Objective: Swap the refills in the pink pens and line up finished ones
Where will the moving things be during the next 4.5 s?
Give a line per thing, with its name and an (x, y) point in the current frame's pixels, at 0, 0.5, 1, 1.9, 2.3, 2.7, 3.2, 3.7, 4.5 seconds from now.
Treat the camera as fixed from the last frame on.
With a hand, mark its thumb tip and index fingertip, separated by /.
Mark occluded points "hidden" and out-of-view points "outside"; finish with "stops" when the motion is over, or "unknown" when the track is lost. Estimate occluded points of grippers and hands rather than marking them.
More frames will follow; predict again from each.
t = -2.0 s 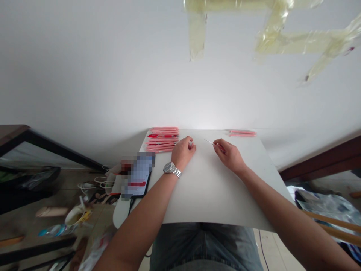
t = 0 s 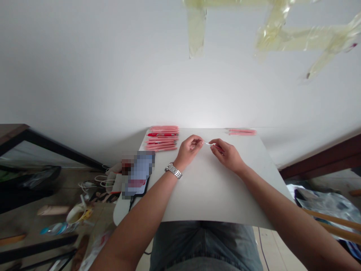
left hand: (204, 142)/(203, 143) (200, 138)/(198, 139) (197, 138)/(194, 138) (187, 144)/(190, 142) (188, 143)/(191, 142) (188, 143)/(191, 143) (189, 140)/(191, 139) (204, 143)/(204, 140) (205, 143)/(204, 142)

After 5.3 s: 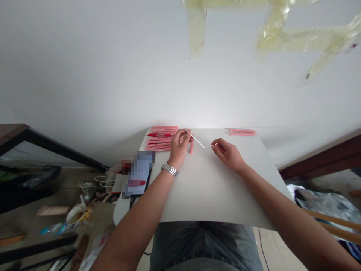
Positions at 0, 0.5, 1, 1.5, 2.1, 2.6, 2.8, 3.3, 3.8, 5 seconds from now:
pink pen barrel: (219, 148) (219, 148) (219, 148) (219, 148) (218, 148) (215, 150) (215, 149) (212, 146) stops
white pen refill: (196, 139) (188, 146) (187, 151) (187, 152) hidden hidden hidden hidden hidden hidden
left hand: (191, 133)/(190, 133) (189, 137)/(188, 134) (189, 141)/(188, 139) (189, 141)/(189, 140) (194, 139)/(195, 140) (204, 146)/(205, 144) (207, 149)/(208, 147) (203, 145)/(205, 145) (201, 145)/(203, 145) (193, 141)/(195, 142)

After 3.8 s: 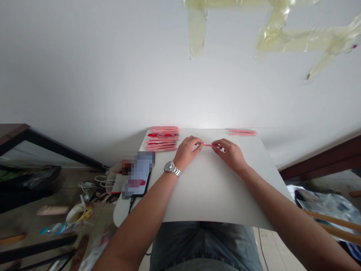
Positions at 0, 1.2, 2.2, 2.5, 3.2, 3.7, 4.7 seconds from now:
left hand: (202, 145)/(203, 145) (193, 141)/(195, 142) (201, 149)/(203, 147) (199, 150)/(204, 150) (198, 148)/(201, 148) (201, 146)/(203, 143) (193, 142)/(196, 141)

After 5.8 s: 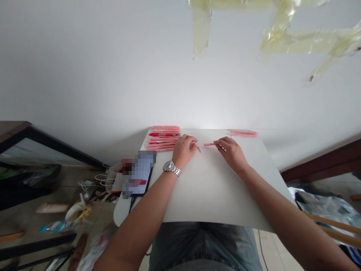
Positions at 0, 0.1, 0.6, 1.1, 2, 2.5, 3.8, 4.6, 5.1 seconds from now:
left hand: (194, 144)/(197, 143) (194, 144)/(197, 143) (193, 143)/(197, 143) (197, 143)/(200, 141) (202, 144)/(203, 144) (202, 144)/(203, 144) (192, 139)/(194, 140) stops
right hand: (217, 145)/(213, 143) (217, 145)/(213, 143) (218, 145)/(214, 144) (218, 145)/(215, 144) (215, 147)/(213, 145) (214, 148)/(213, 146) (217, 147)/(216, 144) (213, 151)/(211, 145) (215, 148)/(213, 144)

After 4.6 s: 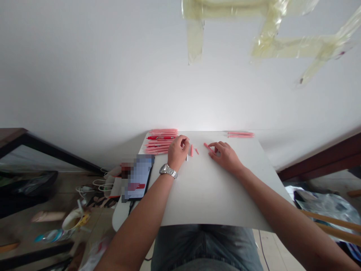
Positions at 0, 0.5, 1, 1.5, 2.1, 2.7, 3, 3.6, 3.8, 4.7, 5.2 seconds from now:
left hand: (187, 141)/(189, 142) (188, 141)/(189, 143) (188, 142)/(189, 143) (187, 142)/(188, 143) (186, 143)/(186, 144) (188, 145)/(186, 147) (189, 146)/(186, 148) (187, 145)/(186, 145) (187, 144)/(186, 145) (190, 144)/(191, 146) (196, 145)/(197, 144)
right hand: (211, 153)/(209, 147) (212, 150)/(211, 145) (219, 143)/(219, 145) (219, 143)/(218, 146) (219, 143)/(218, 146) (219, 143)/(218, 146) (218, 144)/(217, 146) (210, 151)/(212, 148) stops

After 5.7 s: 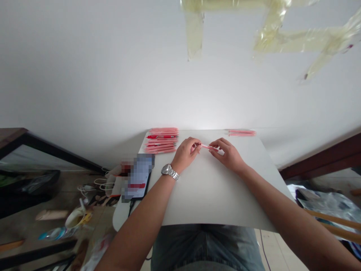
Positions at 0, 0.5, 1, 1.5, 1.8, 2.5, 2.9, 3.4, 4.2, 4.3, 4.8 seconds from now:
small pink pen plunger: (197, 150) (197, 150) (197, 150) (197, 150) (198, 150) (197, 146) (195, 141) (191, 139) (197, 141) (197, 141) (201, 143)
left hand: (201, 146)/(202, 146) (202, 149)/(202, 146) (201, 153)/(197, 149) (199, 153)/(197, 150) (199, 153)/(197, 150) (198, 148)/(196, 144) (197, 144)/(194, 141) (195, 140)/(190, 138) (199, 141)/(196, 141) (199, 142)/(197, 142) (202, 144)/(202, 144)

